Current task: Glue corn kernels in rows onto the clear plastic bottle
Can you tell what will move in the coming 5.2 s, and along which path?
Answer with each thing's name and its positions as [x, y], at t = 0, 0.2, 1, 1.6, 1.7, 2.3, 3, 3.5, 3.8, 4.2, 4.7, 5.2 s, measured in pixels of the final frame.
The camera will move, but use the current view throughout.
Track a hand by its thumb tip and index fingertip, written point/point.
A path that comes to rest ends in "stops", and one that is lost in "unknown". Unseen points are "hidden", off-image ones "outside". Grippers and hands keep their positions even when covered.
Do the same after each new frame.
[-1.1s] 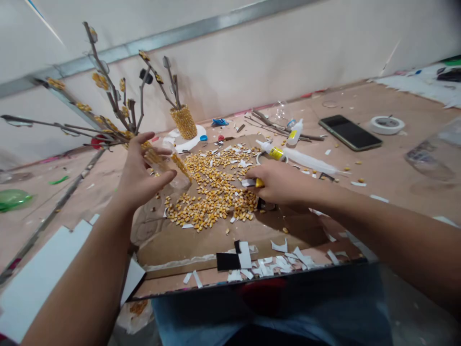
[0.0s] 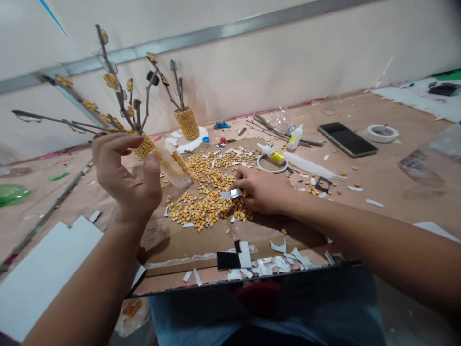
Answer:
clear plastic bottle with rows of corn kernels: [171, 167] [171, 167] [171, 167] [171, 167] [171, 167] [171, 167] [171, 167] [171, 167] [171, 167] [171, 167] [201, 182] [213, 188]
yellow utility knife: [243, 193] [243, 192] [257, 184] [256, 185] [252, 193] [243, 201] [260, 191] [264, 204] [261, 207] [260, 188] [253, 185] [256, 184]
left hand: [155, 152]/[144, 140] [164, 163]/[161, 157] [236, 196]/[237, 195] [233, 192]/[227, 198] [232, 192]/[224, 196] [229, 193]/[226, 199] [231, 196]/[226, 203] [232, 194]/[227, 200] [236, 200]/[231, 205] [181, 169]/[161, 135] [188, 177]/[186, 145] [203, 186]/[199, 152]
right hand: [245, 195]/[234, 193] [243, 195]/[235, 195] [234, 190]/[234, 194] [228, 194]/[248, 192] [228, 202]/[246, 197] [225, 214]/[242, 203] [237, 191]/[235, 185] [242, 206]/[239, 206] [241, 207]/[228, 203] [236, 193]/[238, 194] [232, 193]/[236, 194] [230, 197]/[238, 192]

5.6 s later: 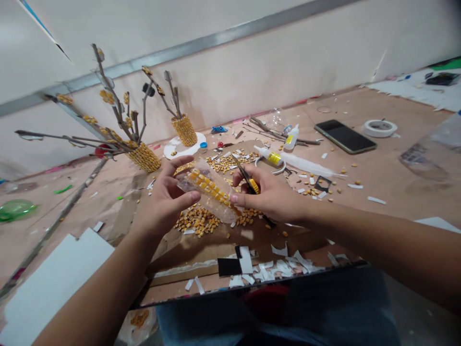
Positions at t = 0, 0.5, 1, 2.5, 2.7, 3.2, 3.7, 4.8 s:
clear plastic bottle with rows of corn kernels: [210, 191] [209, 188] [208, 187] [167, 173] stops
yellow utility knife: [253, 185] [254, 182] [254, 180] [257, 173] [255, 178] [256, 181] [248, 208] [243, 203]
left hand: [202, 195]/[194, 159] [203, 195]/[189, 161] [202, 193]/[189, 162] [181, 211]/[180, 217] [184, 207]/[186, 212] [208, 196]/[205, 201] [232, 199]/[227, 205] [232, 198]/[225, 204]
right hand: [226, 203]/[235, 187] [226, 197]/[237, 184] [231, 195]/[236, 178] [243, 176]/[247, 175] [242, 182]/[244, 179] [238, 187]/[239, 183] [241, 207]/[223, 207] [221, 213]/[242, 209]

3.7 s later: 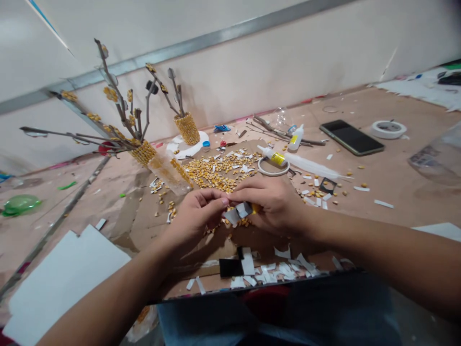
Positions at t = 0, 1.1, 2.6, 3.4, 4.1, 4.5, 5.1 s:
clear plastic bottle with rows of corn kernels: [171, 172] [171, 172] [171, 172] [181, 172] [209, 196] [211, 196] [208, 190]
yellow utility knife: [251, 209] [246, 204] [263, 200] [259, 186] [258, 190] [256, 190] [259, 187]
left hand: [235, 200]/[230, 205] [235, 199]/[227, 204] [238, 206]/[228, 209] [183, 174]/[169, 150] [202, 195]/[206, 177] [202, 198]/[206, 177] [202, 196]/[196, 163]
right hand: [244, 207]/[226, 207] [224, 213]/[244, 210] [241, 204]/[242, 208] [238, 192]/[246, 197] [234, 206]/[237, 207] [231, 211]/[238, 201] [234, 199]/[238, 202]

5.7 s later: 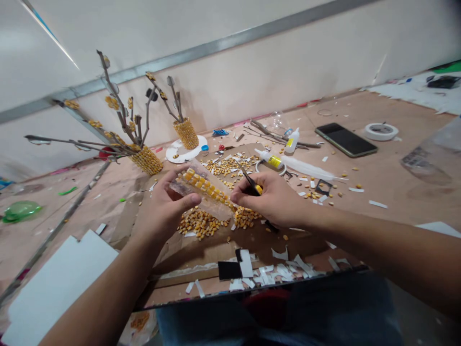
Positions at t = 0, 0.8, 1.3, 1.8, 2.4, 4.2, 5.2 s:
clear plastic bottle with rows of corn kernels: [206, 191] [206, 190] [205, 191] [204, 195] [207, 200] hidden [184, 191]
yellow utility knife: [256, 188] [257, 191] [263, 183] [255, 195] [255, 197] [243, 195] [249, 195]
white glue bottle with yellow label: [272, 160] [272, 160] [272, 160] [272, 160] [272, 160] [272, 160] [247, 161]
left hand: [200, 197]/[192, 168] [202, 194]/[198, 170] [195, 189]/[199, 172] [189, 190]/[195, 164] [200, 193]/[207, 179] unknown
right hand: [227, 201]/[235, 204] [230, 198]/[236, 204] [230, 194]/[241, 196] [227, 216]/[231, 197] [230, 215]/[236, 203] [240, 187]/[245, 182] [240, 165]/[246, 165]

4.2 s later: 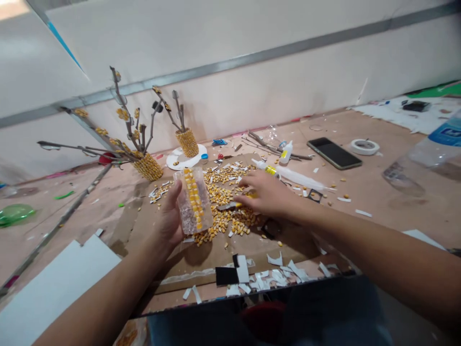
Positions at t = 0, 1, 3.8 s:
clear plastic bottle with rows of corn kernels: hidden [186, 198] [197, 200]
white glue bottle with yellow label: [268, 169] [245, 170] [245, 180]
right hand: [238, 194]/[243, 189] [239, 174]/[245, 173] [245, 170]/[244, 182]

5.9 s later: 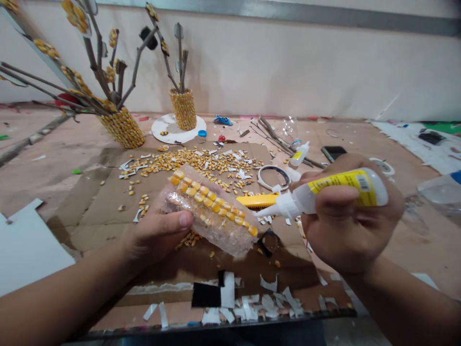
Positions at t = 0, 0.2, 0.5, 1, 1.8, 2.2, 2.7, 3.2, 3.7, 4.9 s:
clear plastic bottle with rows of corn kernels: [212, 210] [210, 209] [213, 210] [211, 208] [213, 210] [213, 209] [215, 210] [221, 220] [212, 221] [193, 189]
white glue bottle with yellow label: [331, 193] [328, 185] [319, 189] [317, 183] [313, 190] [316, 190] [311, 188] [319, 177] [305, 186] [337, 156]
left hand: [194, 214]/[217, 175] [197, 213]/[219, 179] [199, 212]/[218, 192] [199, 216]/[213, 188] [204, 225]/[214, 192] [199, 228]/[210, 192] [205, 229]/[211, 194] [216, 241]/[212, 194] [203, 240]/[209, 206] [184, 189]/[190, 192]
right hand: [325, 180]/[317, 201] [332, 166]/[308, 189] [306, 173]/[301, 186] [307, 171]/[290, 186] [298, 187]/[292, 205] [309, 184]/[289, 197] [299, 179]/[287, 196] [314, 157]/[299, 187] [295, 171]/[292, 196] [406, 118]/[332, 162]

